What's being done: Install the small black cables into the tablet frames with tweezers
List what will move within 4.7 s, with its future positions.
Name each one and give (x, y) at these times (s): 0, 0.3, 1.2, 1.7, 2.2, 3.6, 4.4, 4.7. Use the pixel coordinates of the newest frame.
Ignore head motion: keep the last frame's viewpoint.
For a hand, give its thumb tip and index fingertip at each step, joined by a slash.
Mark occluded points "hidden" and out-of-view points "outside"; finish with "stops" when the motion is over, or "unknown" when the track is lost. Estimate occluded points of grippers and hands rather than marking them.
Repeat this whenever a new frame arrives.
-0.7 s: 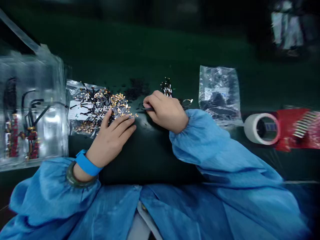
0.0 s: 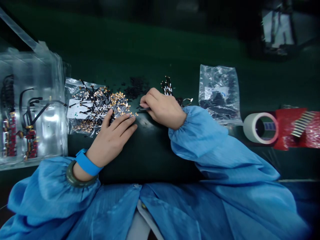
black tweezers: (145, 109) (150, 110) (154, 105) (146, 113) (140, 127) (146, 109) (147, 109) (136, 116)
right hand: (142, 104)/(141, 104) (146, 106)/(143, 104) (147, 107)/(145, 104) (143, 113)/(142, 112) (137, 119)/(137, 116) (142, 109)/(141, 109) (140, 110)/(140, 110) (130, 115)/(129, 113)

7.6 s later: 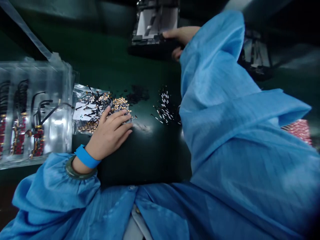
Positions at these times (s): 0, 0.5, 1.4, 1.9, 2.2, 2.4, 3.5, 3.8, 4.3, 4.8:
black tweezers: hidden (224, 99) (247, 139) (239, 136) (244, 140) (217, 141) (179, 135) (171, 138) (167, 136) (164, 137)
black tablet frame with silver panel: (156, 23) (176, 88) (142, 156) (145, 158) (152, 161) (164, 170) (145, 163) stops
left hand: (129, 131)/(135, 126) (131, 117)/(133, 115) (137, 140)/(131, 127) (141, 140)/(143, 130) (151, 141)/(154, 126) (177, 160)/(176, 139) unknown
right hand: (174, 24)/(177, 30) (190, 102)/(204, 118) (234, 134)/(238, 133) (225, 130)/(229, 129) (225, 133)/(231, 132) (205, 143)/(205, 137) (176, 135)/(173, 135) (166, 140)/(165, 140) (162, 137)/(162, 137) (158, 135)/(160, 138)

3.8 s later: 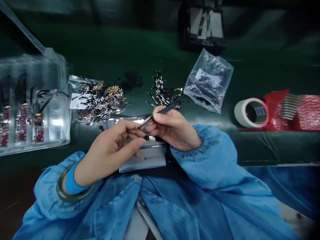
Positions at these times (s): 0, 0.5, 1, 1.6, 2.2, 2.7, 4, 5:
black tweezers: (158, 115) (155, 115) (154, 117) (166, 110) (164, 114) (180, 108) (150, 127) (204, 105)
small black flex cable: hidden hidden hidden hidden hidden hidden (129, 123) (176, 101)
left hand: (146, 140)/(145, 130) (142, 133)/(143, 133) (141, 134)/(143, 132) (89, 115)/(86, 107) (56, 117)/(53, 109) (47, 103)/(49, 105) (137, 116)/(135, 120) unknown
right hand: (152, 116)/(154, 119) (150, 115)/(152, 118) (148, 115)/(151, 118) (148, 113)/(156, 110) (150, 117)/(154, 115) (160, 106)/(166, 107) (137, 118)/(135, 116) (175, 104)/(170, 104)

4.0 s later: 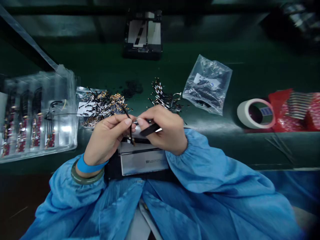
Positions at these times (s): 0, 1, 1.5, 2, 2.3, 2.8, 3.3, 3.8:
black tweezers: (149, 130) (199, 108) (146, 139) stops
black tablet frame with silver panel: (142, 151) (142, 151) (142, 148) (142, 147) (144, 148) (146, 144) stops
small black flex cable: (130, 127) (173, 106) hidden hidden hidden hidden hidden hidden
right hand: (136, 123)/(135, 121) (172, 108)/(167, 109) (153, 131)/(147, 124) (152, 131)/(148, 127) (150, 130)/(147, 127) (166, 134)/(157, 129) (165, 131)/(157, 127) (165, 132)/(157, 126)

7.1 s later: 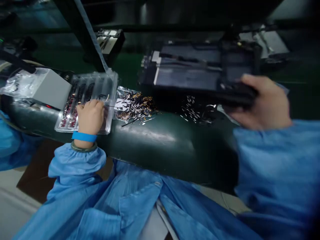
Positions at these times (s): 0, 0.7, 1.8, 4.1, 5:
black tweezers: hidden (156, 104) (179, 135) (281, 128) (300, 131)
small black flex cable: hidden (144, 104) (166, 114) hidden hidden
left hand: (106, 108)/(107, 105) (144, 105)/(145, 101) (162, 118)/(164, 117) unknown

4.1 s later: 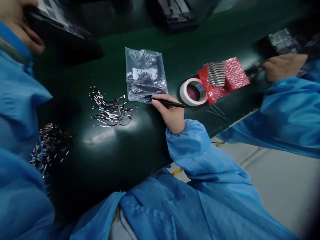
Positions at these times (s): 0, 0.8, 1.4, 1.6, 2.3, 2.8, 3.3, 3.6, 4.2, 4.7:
black tweezers: (166, 102) (172, 103) (111, 145) (104, 146) (112, 133) (114, 136) (98, 147) (103, 164) (115, 144) (145, 124)
small black flex cable: hidden hidden (60, 163) (52, 159) (44, 156) (46, 152) (78, 154) (80, 164) (95, 167) (115, 122)
right hand: (152, 101)/(153, 98) (157, 101)/(158, 99) (95, 151)/(100, 146) (91, 147)/(97, 144) (91, 140)/(100, 135) (98, 144)/(102, 144) (75, 154)/(77, 149) (85, 160)/(84, 165) (91, 152)/(99, 160) (119, 124)/(119, 124)

